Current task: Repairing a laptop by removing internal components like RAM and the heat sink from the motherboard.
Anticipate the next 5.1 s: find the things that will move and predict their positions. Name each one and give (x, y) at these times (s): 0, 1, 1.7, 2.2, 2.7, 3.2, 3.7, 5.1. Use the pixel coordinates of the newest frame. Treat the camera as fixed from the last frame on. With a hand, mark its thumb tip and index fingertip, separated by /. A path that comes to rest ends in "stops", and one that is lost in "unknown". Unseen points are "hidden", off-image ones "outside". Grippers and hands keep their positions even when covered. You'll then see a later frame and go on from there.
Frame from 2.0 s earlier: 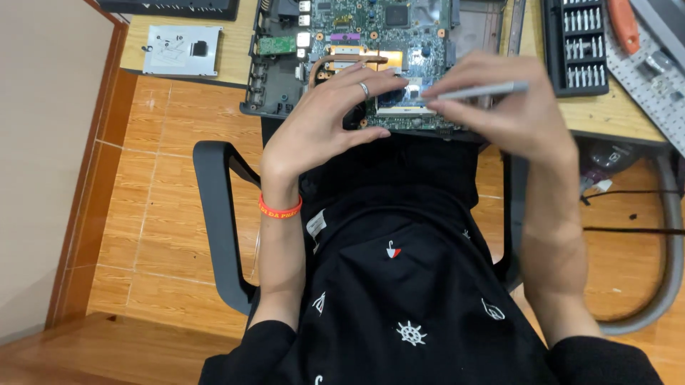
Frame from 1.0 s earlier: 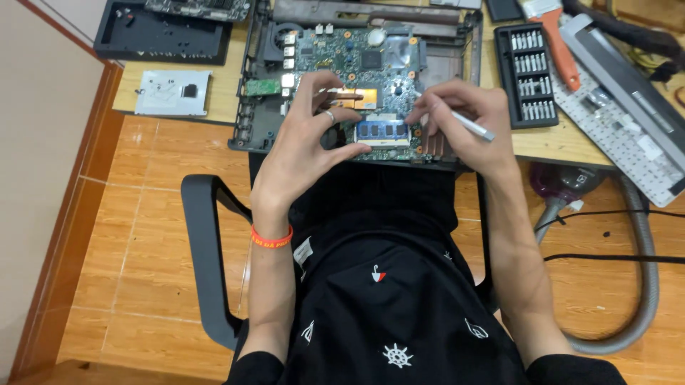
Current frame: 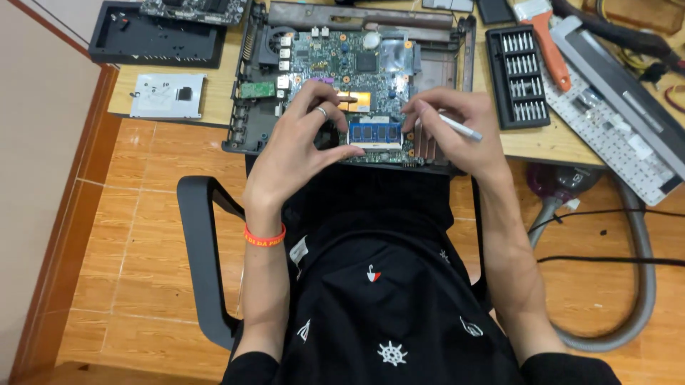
silver precision screwdriver: (445, 120) (428, 119) (423, 119) (444, 108) (522, 84) (585, 73) (548, 97) (426, 118)
blue RAM module: (376, 133) (372, 134) (373, 124) (401, 102) (470, 58) (541, 32) (512, 12) (512, 12)
left hand: (361, 154)/(337, 127) (363, 157)/(362, 109) (364, 155)/(360, 97) (362, 159)/(342, 63) (361, 157)/(357, 77) (362, 157)/(362, 85) (364, 154)/(365, 98) (345, 113)/(331, 68)
right hand: (419, 108)/(407, 110) (399, 126)/(396, 111) (390, 127)/(388, 114) (416, 105)/(415, 86) (486, 70)/(487, 59) (559, 59)/(566, 40) (531, 62)/(517, 54) (412, 125)/(409, 103)

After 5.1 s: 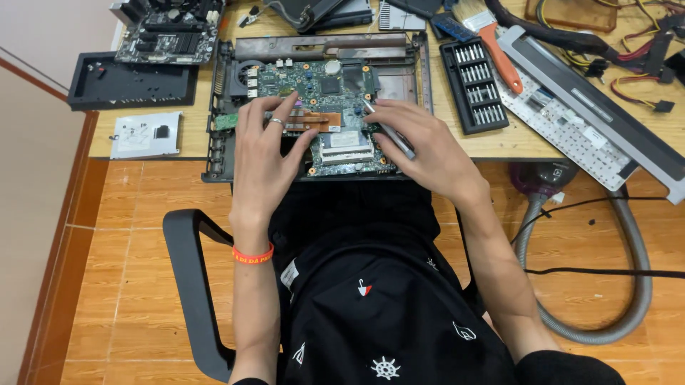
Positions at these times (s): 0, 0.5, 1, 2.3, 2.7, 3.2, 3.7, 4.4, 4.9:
silver precision screwdriver: (389, 129) (389, 129) (390, 128) (366, 124) (362, 124) (367, 127) (382, 128) (404, 131) (410, 118)
copper heat sink: (306, 121) (306, 121) (306, 121) (300, 127) (295, 121) (307, 122) (341, 73) (348, 57) (441, 71)
left hand: (313, 133)/(294, 93) (313, 131)/(296, 102) (314, 131)/(295, 107) (285, 200)/(273, 126) (265, 194)/(258, 140) (271, 177)/(273, 149) (325, 156)/(324, 134) (343, 153)/(338, 134) (404, 193)/(408, 138)
right hand: (376, 137)/(370, 117) (375, 136)/(368, 114) (377, 135)/(369, 117) (356, 178)/(356, 128) (357, 177)/(355, 129) (355, 178)/(356, 128) (384, 116)/(385, 84) (404, 107)/(379, 91) (433, 84)/(407, 97)

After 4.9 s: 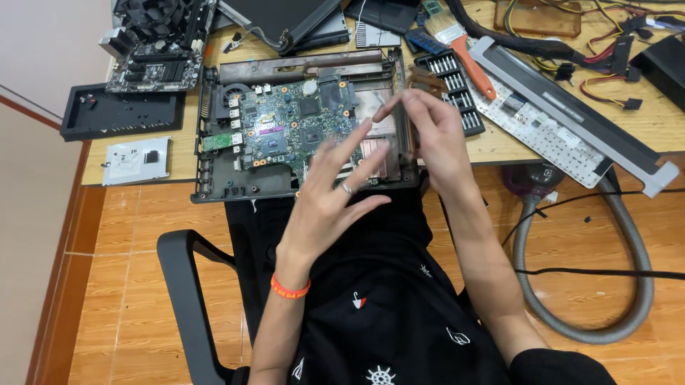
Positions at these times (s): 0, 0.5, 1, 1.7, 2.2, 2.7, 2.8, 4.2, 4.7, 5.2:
silver precision screwdriver: (390, 130) (395, 119) (423, 101) (461, 77) (474, 80) (505, 55) (513, 44) hidden (474, 94) (478, 93)
copper heat sink: (415, 83) (413, 85) (394, 77) (419, 89) (411, 94) stops
black screwdriver bit case: (449, 89) (449, 89) (449, 89) (451, 87) (448, 89) (473, 61) (485, 52) (473, 71) stops
left hand: (388, 201)/(385, 148) (376, 191)/(371, 162) (376, 191)/(372, 166) (376, 191)/(373, 163) (376, 190)/(375, 162) (374, 190)/(372, 163) (374, 189)/(372, 161) (372, 187)/(376, 166) (336, 171)/(338, 139) (185, 98)/(140, 61)
right hand: (407, 96)/(385, 110) (381, 115)/(388, 115) (375, 131)/(385, 109) (420, 91)/(449, 79) (425, 112)/(463, 83) (454, 91)/(488, 60) (460, 81)/(496, 49) (446, 116)/(454, 90) (458, 105)/(458, 97) (452, 100)/(458, 96)

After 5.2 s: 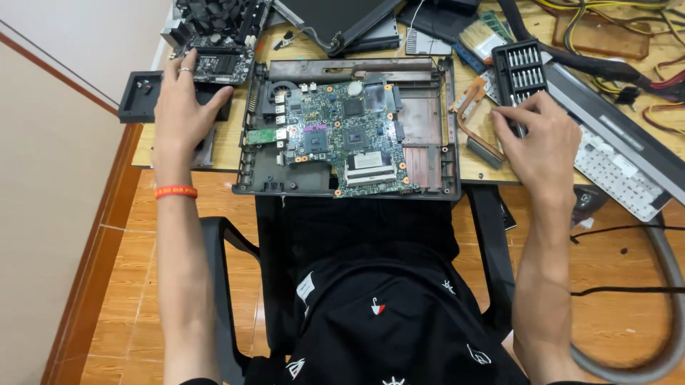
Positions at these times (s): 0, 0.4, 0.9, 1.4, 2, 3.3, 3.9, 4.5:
silver precision screwdriver: (524, 110) (528, 109) (532, 108) (552, 100) (557, 135) (465, 144) (485, 121) (483, 116)
green laptop motherboard: (342, 129) (342, 129) (342, 129) (361, 127) (364, 120) (354, 165) (379, 142) (377, 158)
left hand: (228, 90)/(191, 51) (214, 100)/(205, 75) (334, 142)/(321, 73) (364, 107)/(351, 62) (379, 67)/(361, 68) (329, 116)/(346, 92) (322, 92)/(353, 65) (302, 146)/(313, 126)
right hand: (494, 115)/(502, 111) (513, 106)/(510, 92) (562, 104)/(575, 59) (537, 99)/(533, 91) (537, 99)/(525, 102) (431, 135)/(424, 107) (446, 119)/(440, 94) (435, 121)/(438, 94)

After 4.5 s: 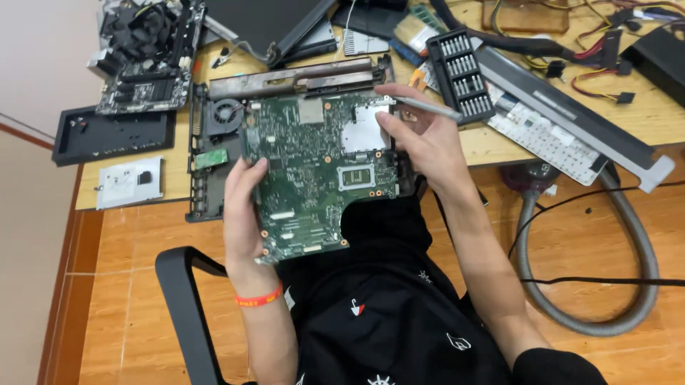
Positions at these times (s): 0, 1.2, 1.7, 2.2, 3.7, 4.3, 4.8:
silver precision screwdriver: (424, 106) (441, 111) (445, 114) (396, 138) (348, 157) (368, 138) (368, 135)
left hand: (253, 162)/(262, 140) (248, 154)/(250, 131) (249, 153)/(247, 131) (254, 149)/(256, 130) (258, 151)/(258, 133) (262, 152)/(263, 134) (263, 149)/(264, 132)
right hand: (379, 118)/(378, 90) (422, 83)/(393, 92) (429, 79)/(395, 97) (405, 103)/(354, 136) (336, 150)/(325, 151) (357, 137)/(352, 133) (356, 139)/(358, 136)

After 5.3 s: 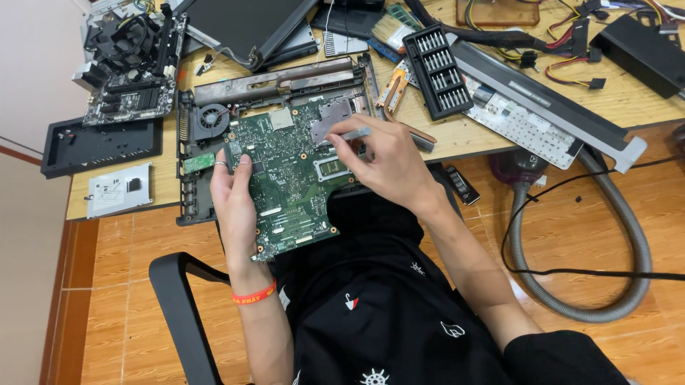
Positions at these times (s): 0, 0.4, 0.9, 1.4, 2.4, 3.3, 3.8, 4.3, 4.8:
silver precision screwdriver: (346, 136) (345, 136) (357, 122) (348, 127) (343, 104) (345, 90) (378, 83) (433, 88) (389, 129)
right hand: (334, 141)/(336, 137) (334, 140)/(336, 137) (343, 126)/(344, 125) (337, 128)/(332, 131) (317, 117)/(322, 113) (330, 149)/(320, 92) (359, 135)/(353, 81) (415, 79)/(399, 74) (366, 115)/(362, 137)

